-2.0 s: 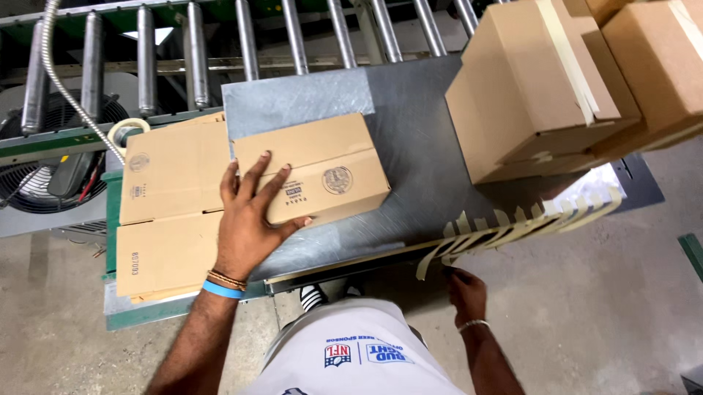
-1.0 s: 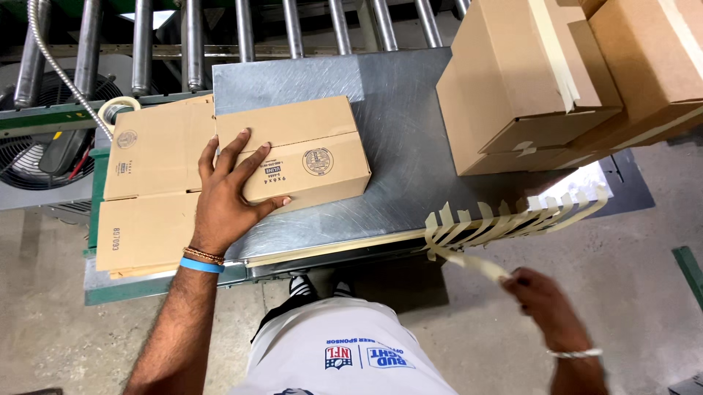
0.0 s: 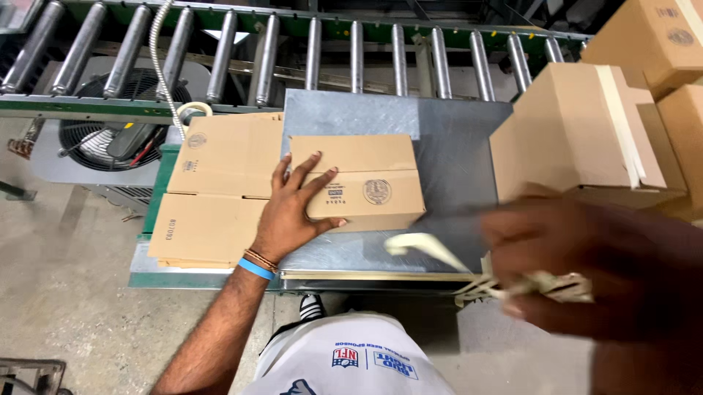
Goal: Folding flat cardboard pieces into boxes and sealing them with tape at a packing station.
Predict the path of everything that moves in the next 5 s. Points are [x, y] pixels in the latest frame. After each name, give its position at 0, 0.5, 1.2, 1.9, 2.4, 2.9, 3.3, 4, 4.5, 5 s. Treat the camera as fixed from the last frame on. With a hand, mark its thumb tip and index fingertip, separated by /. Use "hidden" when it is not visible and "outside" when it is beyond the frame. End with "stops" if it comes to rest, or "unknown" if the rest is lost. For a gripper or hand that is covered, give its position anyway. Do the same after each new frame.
strip of masking tape: [439, 252] [336, 210] [357, 187] [350, 172] [345, 163] [351, 166] [354, 166] [355, 166] [354, 165] [355, 160]
left hand: [343, 224]/[333, 172] [344, 224]/[338, 167] [360, 219]/[345, 211] [300, 208]/[300, 198] [284, 169]/[285, 164] [291, 168]/[291, 168] [294, 170]/[294, 171] [271, 176]/[279, 173] [273, 187]/[295, 173] [318, 187]/[309, 151]
right hand: [505, 304]/[540, 299] [369, 164]/[376, 163] [375, 154]/[385, 158] [398, 140]/[408, 148] [402, 141]/[411, 153] [405, 136]/[420, 156] [404, 136]/[419, 157] [402, 136]/[418, 156] [402, 136]/[418, 155] [410, 135]/[420, 147]

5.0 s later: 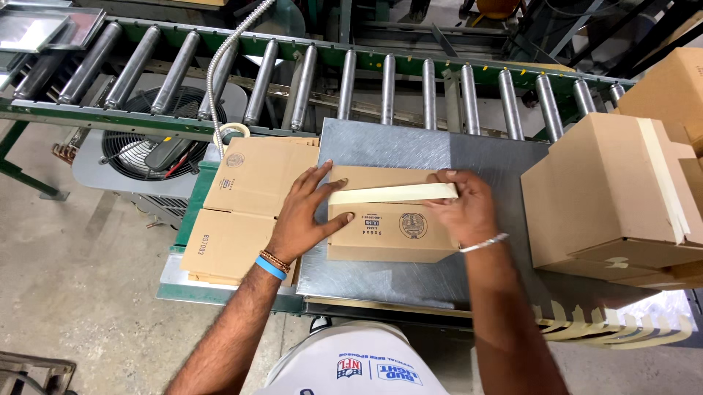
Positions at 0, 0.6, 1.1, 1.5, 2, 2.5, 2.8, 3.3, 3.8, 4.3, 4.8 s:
strip of masking tape: [390, 194] [390, 203] [389, 202] [389, 203] [389, 203] [397, 205] [389, 205] [386, 205] [392, 208] [389, 208] [396, 212]
left hand: [353, 219]/[347, 183] [349, 218]/[345, 182] [349, 218]/[345, 183] [350, 218]/[345, 183] [351, 219]/[345, 185] [371, 229]/[383, 193] [448, 276]/[445, 226] [467, 267]/[443, 213] [370, 234]/[340, 196] [361, 231]/[329, 194] [352, 216]/[326, 189]
right hand: [448, 175]/[457, 188] [445, 205]/[455, 215] [443, 199]/[456, 203] [442, 201]/[455, 205] [440, 202]/[461, 208] [443, 203]/[459, 215] [438, 201]/[437, 213] [442, 201]/[439, 212] [443, 202]/[437, 215] [441, 226]/[435, 231] [428, 231]/[457, 182]

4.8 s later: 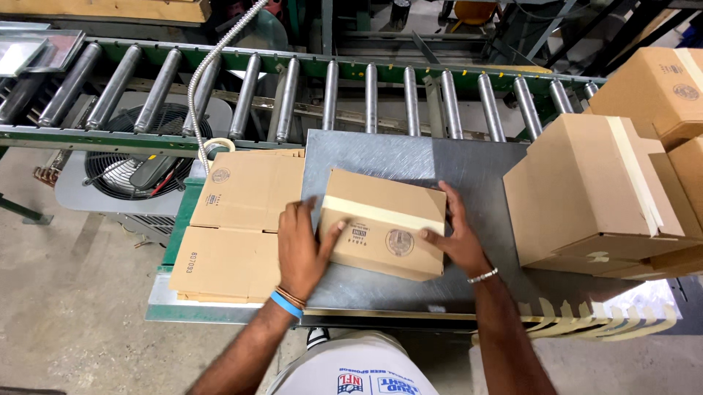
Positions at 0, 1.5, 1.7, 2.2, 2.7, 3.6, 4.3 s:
small printed cardboard box: [383, 224] [490, 204] [489, 203] [488, 200] [500, 199] stops
larger plain cardboard box: [238, 225] [238, 225] [238, 225] [238, 225] [238, 225] [238, 227] [198, 230]
strip of masking tape: [383, 215] [506, 198] [504, 197] [504, 194] stops
left hand: [342, 221]/[314, 196] [490, 215]/[454, 178] [489, 215]/[452, 179] [464, 211]/[439, 180] [252, 213]/[231, 205] [162, 239]/[160, 246] [43, 192]/[33, 201]
right hand: [417, 232]/[443, 183] [537, 235]/[572, 217] [529, 238]/[562, 216] [493, 234]/[517, 216] [374, 236]/[383, 212] [370, 250]/[371, 234] [367, 260]/[372, 223]

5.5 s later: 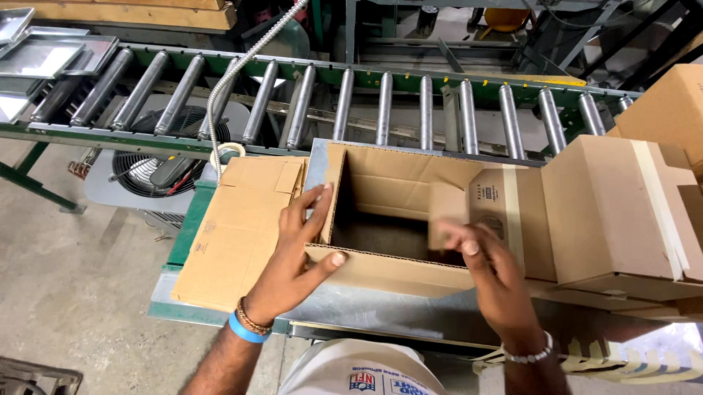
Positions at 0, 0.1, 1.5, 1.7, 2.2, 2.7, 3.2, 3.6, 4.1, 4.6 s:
larger plain cardboard box: [395, 223] [395, 223] [382, 220] [383, 219] [383, 214] stops
left hand: [339, 256]/[330, 190] [341, 255]/[334, 191] [367, 263]/[345, 202] [363, 265]/[346, 202] [364, 267]/[344, 202] [365, 269]/[347, 205] stops
right hand: [470, 245]/[445, 222] [470, 247]/[429, 236] [423, 214]/[431, 190] [426, 217]/[431, 189] [534, 334]/[532, 331] [484, 372]/[487, 363] [474, 365]/[486, 370] [476, 357]/[486, 365] [477, 364]/[482, 370] [445, 365]/[458, 367]

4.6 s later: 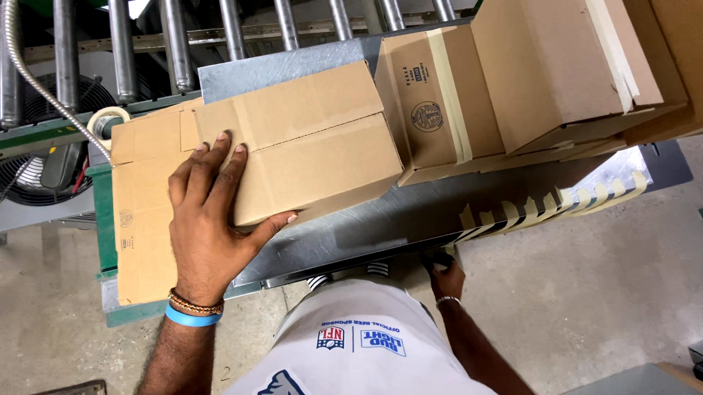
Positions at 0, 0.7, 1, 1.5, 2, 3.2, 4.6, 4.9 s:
strip of masking tape: [457, 237] [453, 238] [452, 238] [453, 238] [469, 258] [585, 266] [270, 182] [268, 189]
left hand: [297, 215]/[243, 149] [294, 213]/[241, 148] [292, 213]/[239, 148] [294, 211]/[241, 145] [297, 209]/[243, 144] [297, 213]/[240, 147] [266, 216]/[275, 178] [259, 253]/[265, 192]
right hand: [421, 258]/[432, 255] [430, 248]/[437, 254] [424, 250]/[432, 256] [426, 250]/[437, 253] [481, 288]/[480, 283] [626, 356]/[653, 322] [287, 80]/[288, 82] [297, 77]/[302, 83]

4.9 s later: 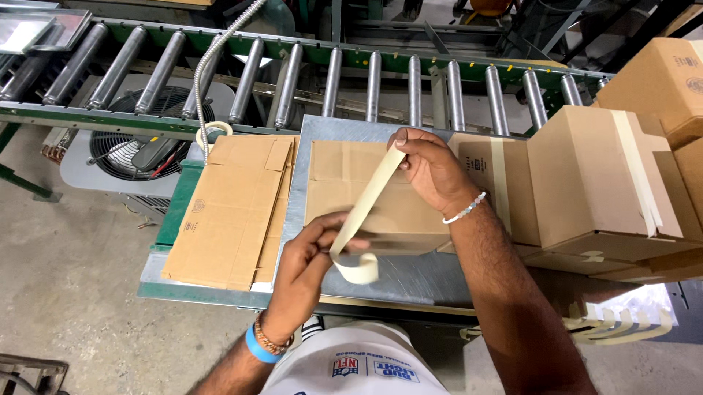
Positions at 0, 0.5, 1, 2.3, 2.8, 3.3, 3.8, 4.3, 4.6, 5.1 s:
strip of masking tape: [360, 211] [359, 218] [344, 193] [372, 172] [378, 171] [379, 171] [383, 172] [393, 165] [395, 167] [387, 179]
left hand: [335, 256]/[355, 213] [337, 266]/[335, 248] [269, 242]/[275, 247] [297, 177]/[295, 180] [307, 178]/[301, 189] [295, 177]/[299, 183] [330, 186]/[329, 155] [333, 196]/[333, 168] stops
right hand: [398, 145]/[399, 149] [402, 141]/[406, 148] [417, 136]/[424, 145] [453, 131]/[459, 147] [455, 132]/[460, 148] [454, 132]/[461, 148] [460, 135]/[466, 151] [475, 155]/[491, 166] [476, 156]/[490, 170] [463, 176]/[470, 187]

